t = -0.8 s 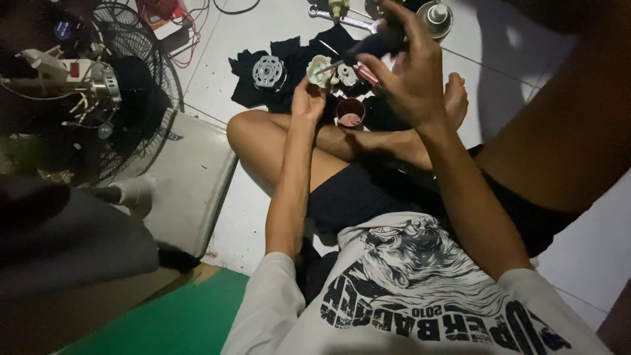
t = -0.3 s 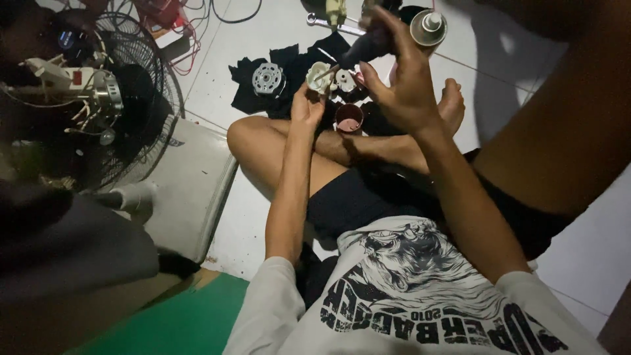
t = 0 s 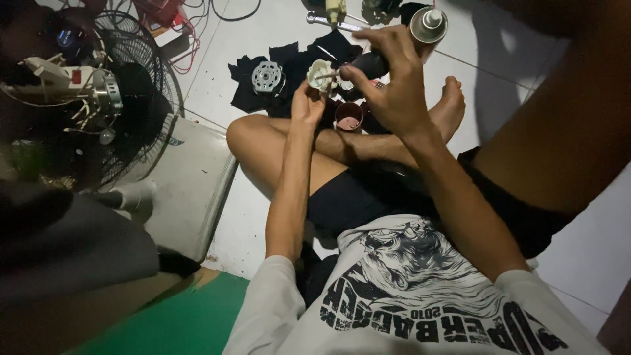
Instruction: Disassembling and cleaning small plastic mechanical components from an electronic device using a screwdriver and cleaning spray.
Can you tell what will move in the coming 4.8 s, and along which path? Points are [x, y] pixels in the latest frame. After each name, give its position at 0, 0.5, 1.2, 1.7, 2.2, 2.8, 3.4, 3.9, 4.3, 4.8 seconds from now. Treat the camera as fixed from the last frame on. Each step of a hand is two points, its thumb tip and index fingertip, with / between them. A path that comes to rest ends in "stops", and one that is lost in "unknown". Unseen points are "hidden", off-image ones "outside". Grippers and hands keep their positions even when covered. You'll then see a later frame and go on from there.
dark-handled screwdriver: [355, 68] [383, 44] [372, 90] hidden hidden [370, 84] stops
white plastic gearbox housing: [320, 76] [316, 75] [316, 72] [331, 73] [332, 74] [295, 68] [280, 75] [275, 76] stops
small pale green plastic gear: hidden [314, 79] [314, 76] hidden hidden [292, 73] [278, 81] [275, 80] [271, 82] [270, 83]
left hand: [309, 78]/[318, 73] [307, 78]/[317, 70] [305, 74]/[314, 68] [314, 73]/[325, 69] [316, 72]/[325, 66] [279, 73]/[289, 65] [268, 82]/[275, 74] [270, 83]/[276, 76] [265, 81]/[272, 78] [270, 88]/[274, 81]
right hand: [347, 69]/[356, 40] [398, 40]/[415, 15] [377, 117]/[380, 101] [333, 83]/[331, 78] [333, 81]/[334, 74] [366, 68]/[370, 67] [327, 74]/[322, 66] [313, 85]/[306, 67] [316, 88]/[309, 85] [314, 83]/[310, 72]

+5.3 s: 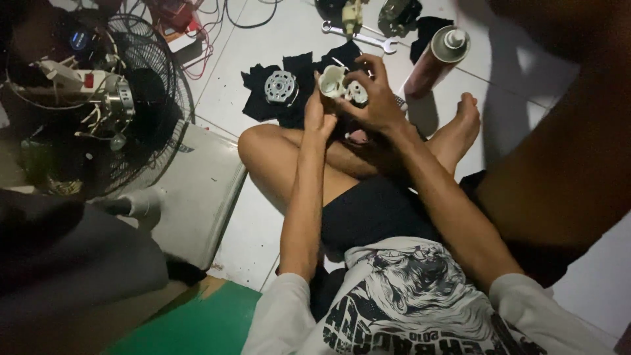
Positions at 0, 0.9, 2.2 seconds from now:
white plastic gearbox housing: [332, 81] [343, 83] [352, 78]
left hand: [315, 77]/[333, 77] [324, 77]/[333, 77] [318, 77]/[320, 76]
right hand: [340, 101]/[347, 84] [349, 91]/[343, 76] [349, 88]/[349, 83]

